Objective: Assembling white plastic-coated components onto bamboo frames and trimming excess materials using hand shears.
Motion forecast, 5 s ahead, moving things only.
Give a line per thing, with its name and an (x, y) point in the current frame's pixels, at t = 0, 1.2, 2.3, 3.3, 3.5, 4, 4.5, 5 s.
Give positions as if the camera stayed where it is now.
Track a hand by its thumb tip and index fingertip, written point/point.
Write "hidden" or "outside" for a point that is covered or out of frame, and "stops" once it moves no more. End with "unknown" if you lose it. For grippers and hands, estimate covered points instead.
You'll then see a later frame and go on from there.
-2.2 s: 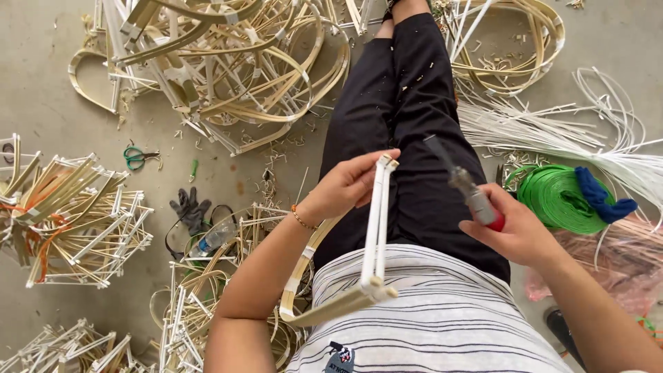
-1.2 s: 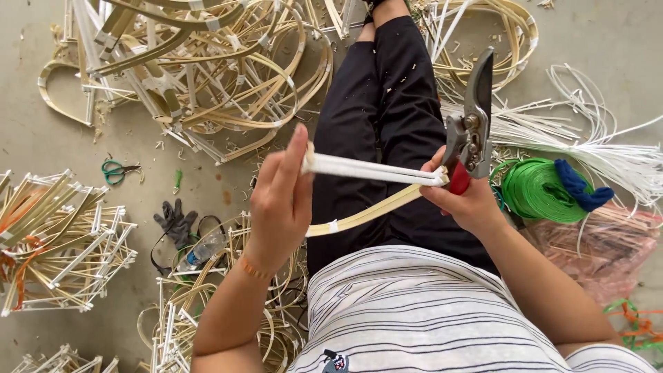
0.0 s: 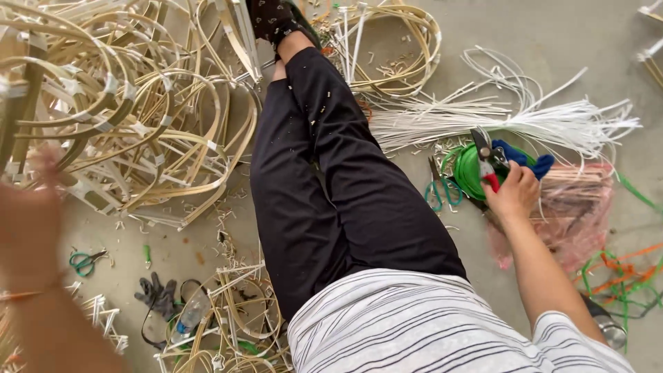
taped bamboo loop frame with white crossbar: hidden (392, 134) (360, 197) (333, 211) (345, 227) (353, 227) (340, 230) (346, 227)
left hand: (93, 165)/(36, 138) (328, 207)/(309, 175) (285, 223)/(309, 214) (339, 295)/(332, 291) (345, 296)/(337, 292) (347, 297)/(337, 298) (307, 249)/(314, 249) (321, 234)/(326, 243)
right hand: (485, 181)/(515, 156) (484, 161)/(459, 184) (399, 190)/(387, 180) (375, 275)/(366, 260) (373, 278)/(371, 268) (371, 276)/(375, 268) (375, 230)/(371, 223) (358, 234)/(362, 222)

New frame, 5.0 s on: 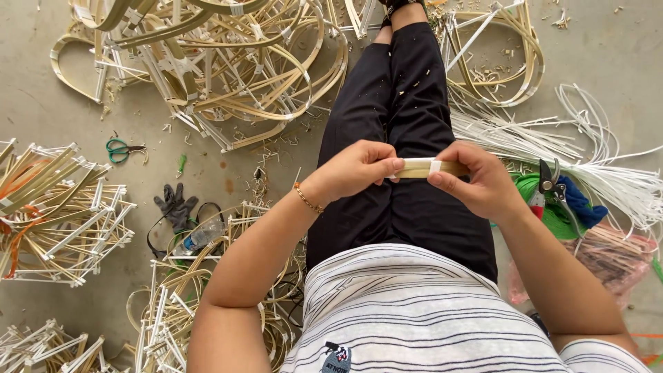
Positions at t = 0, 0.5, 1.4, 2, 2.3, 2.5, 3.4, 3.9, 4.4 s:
taped bamboo loop frame with white crossbar: (425, 168) (423, 151) (460, 136) (418, 56) (431, 75) (426, 57) (410, 142) (400, 146) (402, 152)
green-handled scissors: (492, 203) (492, 203) (492, 203) (477, 208) (475, 206) (478, 212) (465, 228) (445, 220) (447, 208)
left hand: (403, 162)/(397, 177) (381, 120)/(406, 134) (424, 160)/(424, 169) (367, 100)/(384, 93) (394, 120)/(411, 107) (423, 117)/(429, 93) (401, 109)/(416, 73) (395, 117)/(401, 87) (409, 134)/(423, 112)
right hand: (433, 177)/(437, 172) (483, 130)/(471, 136) (513, 144)/(509, 126) (465, 220)/(486, 212) (478, 216)/(486, 213) (480, 221)/(486, 212) (495, 228)/(455, 243) (467, 221)/(430, 232) (451, 210)/(449, 225)

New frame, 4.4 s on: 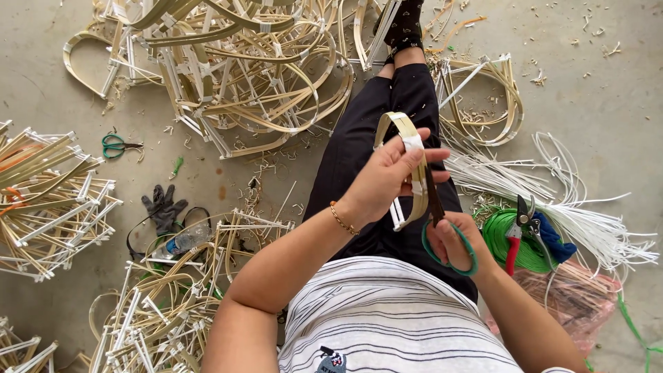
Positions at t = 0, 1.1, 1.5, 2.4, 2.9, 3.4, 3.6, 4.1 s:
taped bamboo loop frame with white crossbar: (405, 166) (416, 151) (412, 152) (409, 161) (404, 150) (429, 142) (421, 143) (404, 117)
green-handled scissors: (440, 225) (443, 236) (447, 244) (430, 245) (437, 246) (432, 236) stops
left hand: (415, 148)/(427, 131) (414, 148)/(439, 150) (414, 150)/(436, 151) (408, 168)/(430, 175) (408, 170)/(432, 174) (405, 165)/(432, 155) (409, 168)/(435, 155) (417, 189)/(432, 162)
right hand: (444, 227)/(438, 244) (462, 243)/(425, 250) (446, 255)/(431, 262) (439, 251)/(416, 260) (434, 248)/(426, 262) (454, 231)/(413, 253) (455, 231)/(414, 254) (449, 242)/(405, 246)

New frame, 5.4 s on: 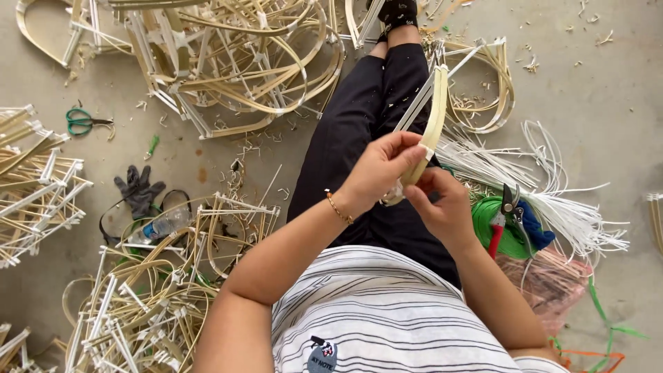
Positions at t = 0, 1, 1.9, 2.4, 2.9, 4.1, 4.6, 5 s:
taped bamboo loop frame with white crossbar: (423, 135) (356, 104) (381, 186) (357, 146) (357, 145) hidden hidden hidden
thin bamboo loop frame with white crossbar: hidden (375, 180) (375, 180) (375, 180) (383, 149) hidden hidden hidden
large double bamboo frame with white crossbars: hidden hidden hidden hidden hidden (537, 126) (488, 125) (471, 149)
left hand: (418, 146)/(424, 147) (366, 166)/(374, 141) (422, 130)/(411, 76) (365, 161)/(370, 139) (366, 229)/(361, 214) (308, 216)/(304, 206) (424, 214)/(433, 195) (368, 176)/(347, 143)
right hand: (414, 184)/(418, 179) (391, 204)/(399, 168) (393, 166)/(393, 150) (520, 138)/(507, 129) (468, 154)/(461, 155) (563, 108)/(555, 112) (577, 150)/(536, 140) (556, 185)/(509, 182)

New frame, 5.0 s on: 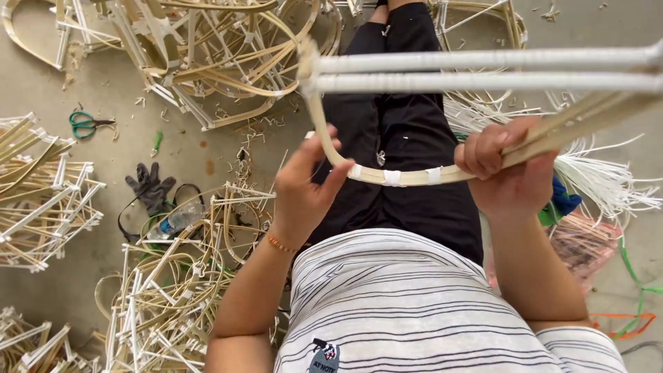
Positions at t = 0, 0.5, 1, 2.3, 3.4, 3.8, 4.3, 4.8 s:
large double bamboo frame with white crossbars: (456, 119) (375, 139) (428, 125) (424, 96) (418, 118) (426, 105) (428, 127) (425, 131)
blue cloth glove: (565, 197) (565, 197) (565, 197) (393, 155) (454, 101) (449, 94) (417, 119) (416, 111)
left hand: (348, 160)/(321, 127) (355, 142)/(354, 122) (376, 148)/(384, 140) (384, 163)/(387, 157) (383, 181)/(392, 169) (387, 186)/(393, 177) (392, 195)/(403, 168) (386, 197)/(396, 169)
right hand: (557, 150)/(504, 151) (474, 207)/(466, 176) (571, 185)/(588, 176) (392, 154)/(395, 145) (428, 97)/(450, 74) (430, 87)/(442, 74) (430, 101)/(433, 91) (414, 120)/(418, 115)

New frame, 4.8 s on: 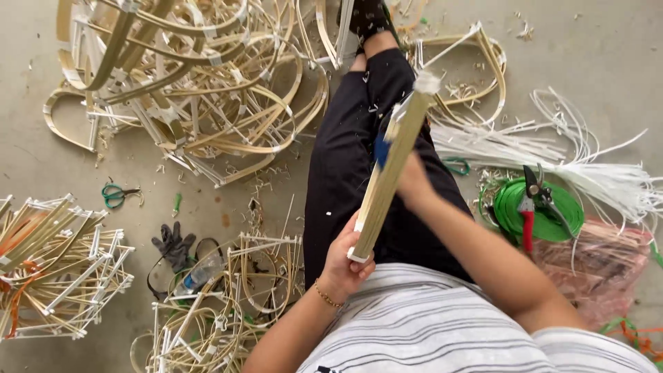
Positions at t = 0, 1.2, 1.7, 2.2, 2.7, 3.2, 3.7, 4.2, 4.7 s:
large double bamboo frame with white crossbars: (391, 169) (387, 170) (377, 160) (397, 168) (386, 159) (366, 162) (377, 164) (358, 133) (380, 153)
blue cloth glove: (383, 151) (370, 160) (366, 169) (351, 207) (373, 143) (387, 150) (405, 140) (383, 205) (395, 185)
left hand: (364, 236)/(372, 208) (361, 235)/(366, 213) (357, 227)/(361, 215) (361, 226)/(366, 203) (362, 230)/(369, 200) (359, 230)/(365, 214) (362, 231)/(363, 235) (320, 208)/(295, 182) (375, 223)/(383, 203)
right hand: (384, 159)/(387, 154) (373, 157)/(378, 153) (368, 166)/(377, 154) (351, 187)/(366, 159) (378, 143)/(397, 116) (368, 149)/(380, 130) (383, 133)/(392, 113) (389, 179)/(376, 188) (383, 177)/(384, 177)

